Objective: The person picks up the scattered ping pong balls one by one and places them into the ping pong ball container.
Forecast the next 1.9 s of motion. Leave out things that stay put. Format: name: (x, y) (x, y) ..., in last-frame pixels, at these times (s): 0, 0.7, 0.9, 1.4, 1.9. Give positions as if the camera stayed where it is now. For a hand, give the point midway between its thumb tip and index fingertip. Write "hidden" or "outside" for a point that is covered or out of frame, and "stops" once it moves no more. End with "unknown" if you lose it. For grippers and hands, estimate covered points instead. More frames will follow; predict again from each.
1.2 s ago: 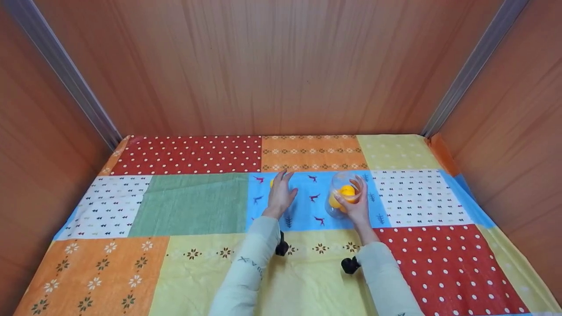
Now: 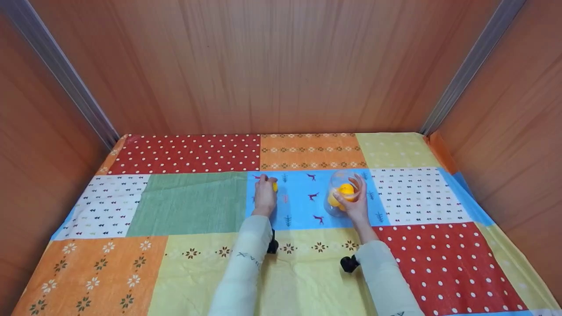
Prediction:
orange ping pong ball: (274, 186) (285, 178) (291, 176) (310, 179) (330, 178)
left hand: (272, 184) (284, 177) (291, 175) (311, 177) (331, 178)

